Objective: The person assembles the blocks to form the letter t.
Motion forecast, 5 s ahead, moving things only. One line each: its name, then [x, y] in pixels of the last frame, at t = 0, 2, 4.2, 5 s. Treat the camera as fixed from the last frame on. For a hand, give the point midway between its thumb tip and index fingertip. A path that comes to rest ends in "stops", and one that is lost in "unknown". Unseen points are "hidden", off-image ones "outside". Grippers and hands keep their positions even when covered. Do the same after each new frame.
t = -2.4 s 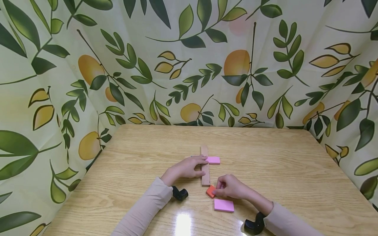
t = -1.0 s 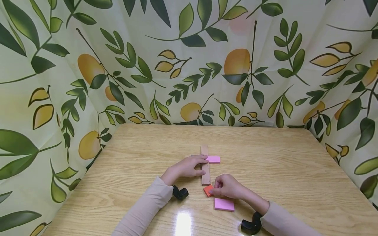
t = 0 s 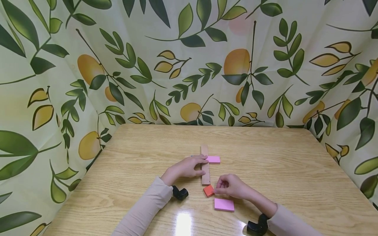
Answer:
right hand: [218, 193] [228, 208] [228, 207] [228, 204]

